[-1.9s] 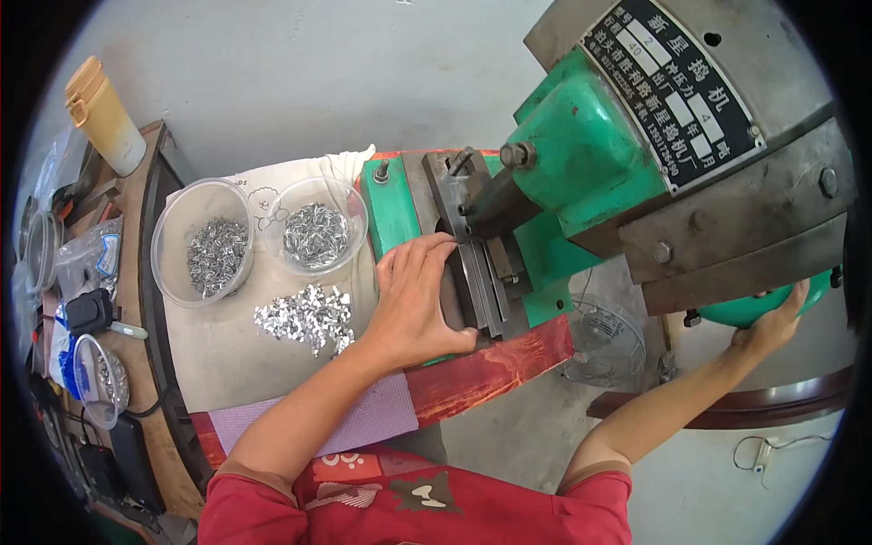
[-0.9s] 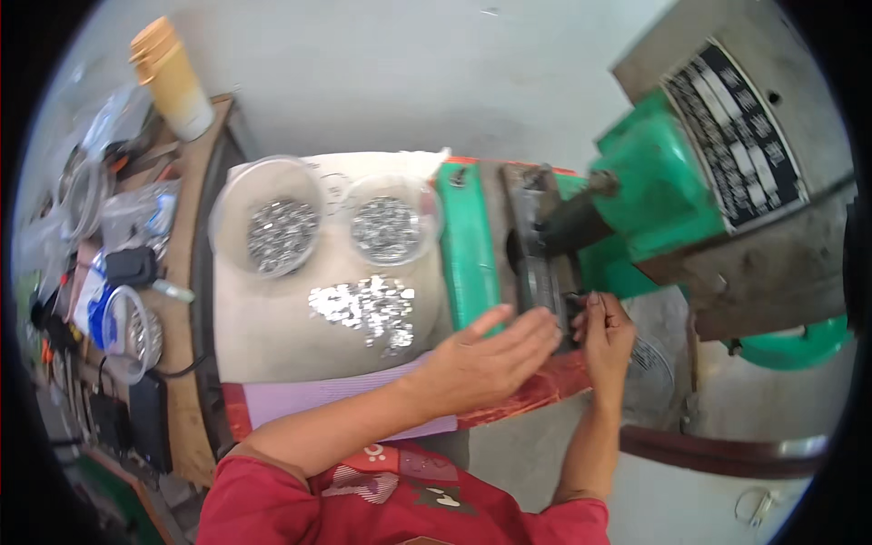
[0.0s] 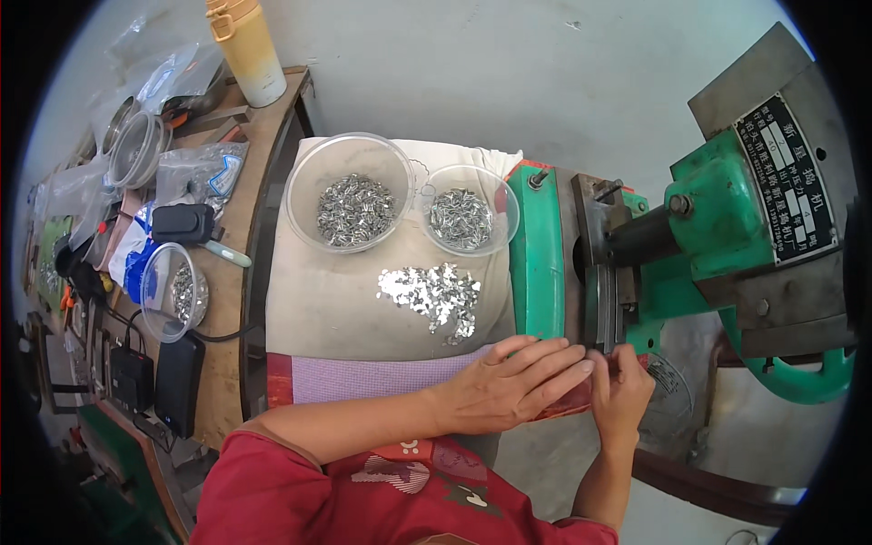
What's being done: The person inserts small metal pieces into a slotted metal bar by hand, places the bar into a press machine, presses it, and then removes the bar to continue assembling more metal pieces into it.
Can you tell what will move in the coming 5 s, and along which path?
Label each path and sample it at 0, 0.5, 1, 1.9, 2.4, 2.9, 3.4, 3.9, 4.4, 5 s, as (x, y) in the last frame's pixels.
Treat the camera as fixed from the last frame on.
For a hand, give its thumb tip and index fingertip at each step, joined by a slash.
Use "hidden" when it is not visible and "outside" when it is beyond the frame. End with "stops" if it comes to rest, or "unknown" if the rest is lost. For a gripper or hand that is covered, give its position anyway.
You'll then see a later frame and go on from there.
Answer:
slotted metal bar: (609, 311) (612, 394) (402, 380) (359, 360) (355, 363) (359, 361) (349, 198) (355, 181) (353, 174) (346, 137)
plain dark metal bar: (609, 307) (612, 389) (407, 378) (465, 353) (389, 360) (383, 360) (409, 191) (375, 171) (384, 162) (396, 150)
left hand: (545, 394)/(583, 365) (502, 427)/(519, 391) (405, 376)/(414, 365) (340, 324)/(382, 352) (334, 320)/(379, 354) (346, 333)/(376, 352) (321, 222)/(352, 197) (322, 189)/(346, 178) (316, 184)/(339, 171) (307, 166)/(328, 148)
right hand: (592, 353)/(606, 364) (612, 428)/(613, 439) (449, 389)/(461, 369) (484, 379)/(489, 355) (395, 381)/(403, 348) (414, 370)/(396, 343) (429, 192)/(426, 182) (397, 182)/(381, 166) (394, 187)/(375, 175) (406, 162)/(403, 151)

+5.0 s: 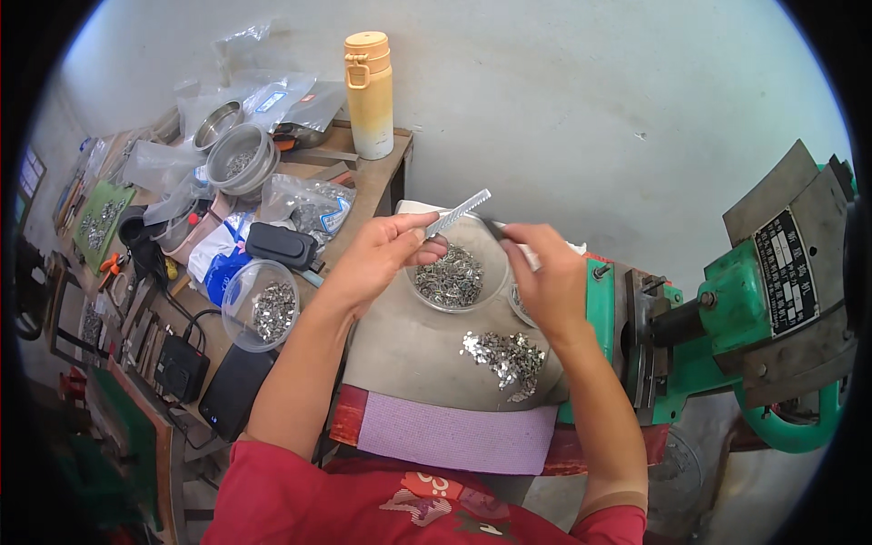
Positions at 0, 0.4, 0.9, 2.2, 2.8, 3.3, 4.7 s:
slotted metal bar: (456, 214) (462, 235) (444, 238) (434, 251) (416, 322) (460, 402) (467, 424)
plain dark metal bar: (501, 236) (490, 238) (460, 251) (468, 248) (472, 247) (475, 253) (565, 445)
left hand: (422, 232)/(435, 218) (451, 277)/(459, 249) (460, 272)/(450, 227) (418, 227)/(424, 230) (406, 284)/(421, 279) (462, 401)/(472, 391) (404, 383)/(412, 366)
right hand: (506, 246)/(506, 237) (484, 236)/(481, 229) (461, 261)/(454, 235) (472, 264)/(470, 247) (473, 260)/(470, 252) (476, 254)/(475, 241) (504, 419)/(505, 407)

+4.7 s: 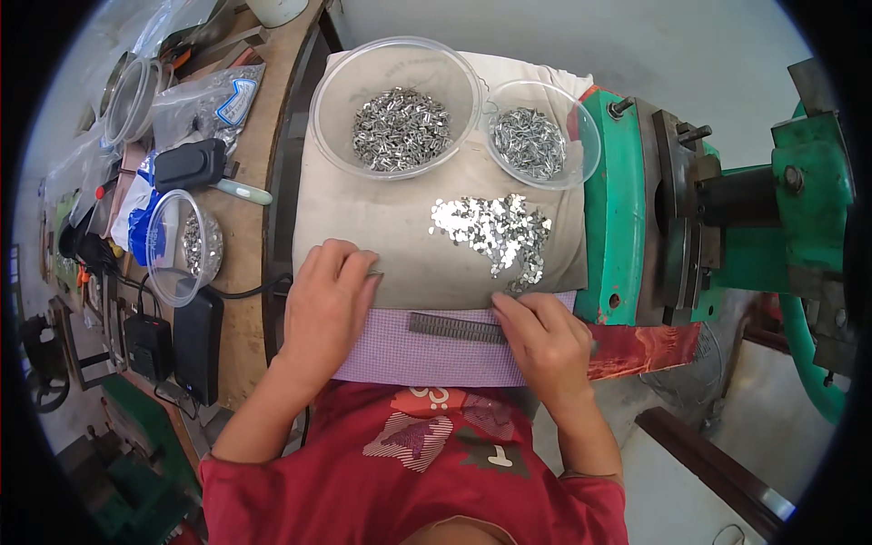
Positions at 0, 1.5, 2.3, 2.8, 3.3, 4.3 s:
slotted metal bar: (456, 328) (456, 328) (456, 328) (456, 328) (456, 328) (474, 308)
left hand: (368, 285)/(371, 262) (362, 283)/(358, 261) (404, 281)/(399, 271) (541, 178)/(561, 154) (427, 344)/(426, 321) (441, 323)/(451, 300)
right hand: (504, 315)/(503, 301) (464, 266)/(486, 204) (478, 313)/(496, 250) (518, 328)/(529, 285) (537, 304)/(540, 290) (501, 288)/(500, 246)

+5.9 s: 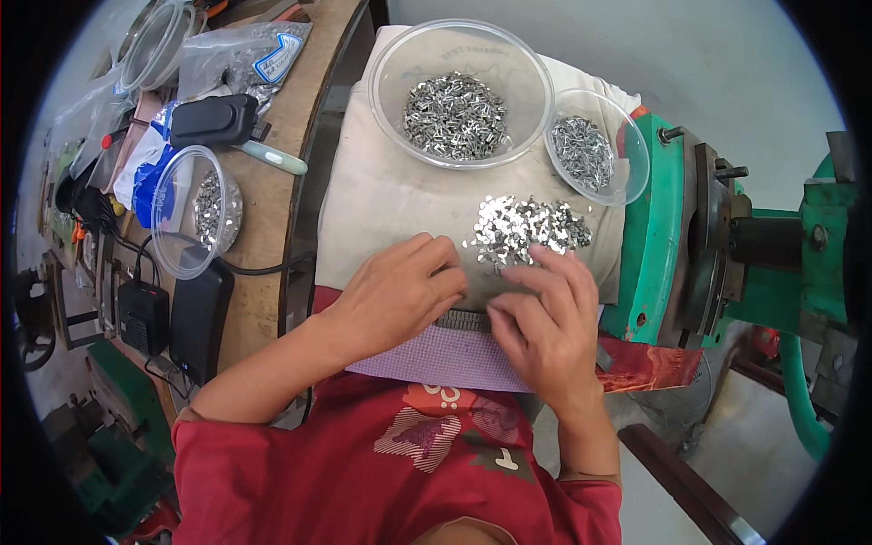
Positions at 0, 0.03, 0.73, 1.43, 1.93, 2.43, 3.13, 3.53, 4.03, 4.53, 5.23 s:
left hand: (448, 299)/(452, 291) (449, 299)/(451, 290) (436, 330)/(435, 317) (446, 337)/(442, 320) (432, 355)/(435, 341) (432, 355)/(442, 337) (434, 288)/(433, 280) (439, 324)/(443, 314) (445, 331)/(449, 320) (437, 331)/(441, 303) (466, 273)/(464, 262)
right hand: (496, 308)/(503, 302) (497, 316)/(504, 309) (496, 274)/(497, 261) (498, 272)/(500, 260) (505, 280)/(512, 271) (510, 295)/(512, 287) (525, 300)/(529, 287) (513, 295)/(514, 285) (501, 339)/(507, 327) (482, 331)/(480, 320) (508, 295)/(502, 286)

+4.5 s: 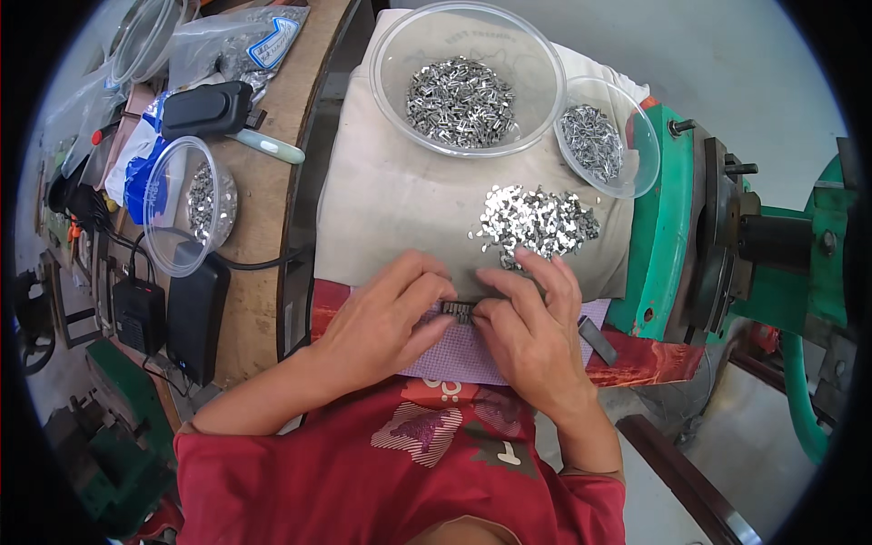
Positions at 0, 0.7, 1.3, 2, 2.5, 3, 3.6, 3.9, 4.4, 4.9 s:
slotted metal bar: (459, 311) (471, 313) (471, 313) (492, 316) (490, 316) (483, 315) (486, 316) (482, 315) (500, 315) (504, 320)
left hand: (440, 325)/(445, 296) (470, 265)/(469, 254) (462, 273)/(457, 264) (456, 326)/(459, 314) (455, 330)/(460, 309) (439, 331)/(444, 308) (438, 330)/(446, 305) (429, 330)/(436, 304) (464, 325)/(467, 313) (462, 328)/(468, 310)
right hand: (486, 324)/(484, 314) (513, 288)/(507, 279) (490, 328)/(491, 316) (506, 273)/(511, 261) (509, 274)/(513, 265) (516, 334)/(522, 327) (512, 288)/(516, 277) (498, 277)/(499, 265) (520, 318)/(526, 309) (517, 294)/(520, 280)

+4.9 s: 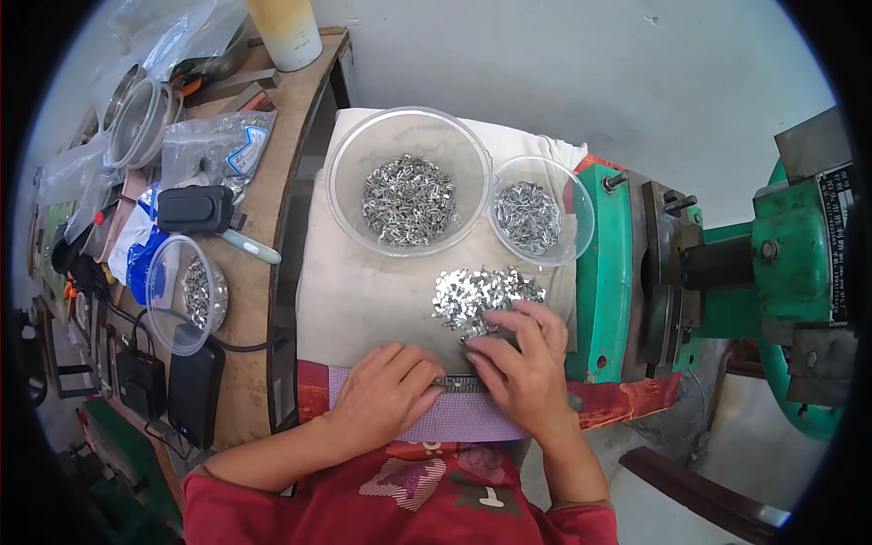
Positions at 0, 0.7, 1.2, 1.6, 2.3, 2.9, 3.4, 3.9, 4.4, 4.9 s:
left hand: (431, 394)/(433, 378) (430, 391)/(430, 382) (431, 395)/(433, 381) (436, 394)/(441, 382) (428, 392)/(431, 380) (429, 398)/(430, 379) (435, 394)/(440, 383) (435, 396)/(440, 389) (416, 355)/(426, 344) (430, 380)/(432, 371)
right hand: (477, 360)/(477, 347) (454, 351)/(455, 342) (478, 389)/(482, 382) (479, 390)/(483, 381) (474, 349)/(470, 340) (468, 351)/(474, 344) (487, 391)/(490, 382) (486, 360)/(488, 351) (478, 349)/(479, 339) (477, 352)/(483, 344)

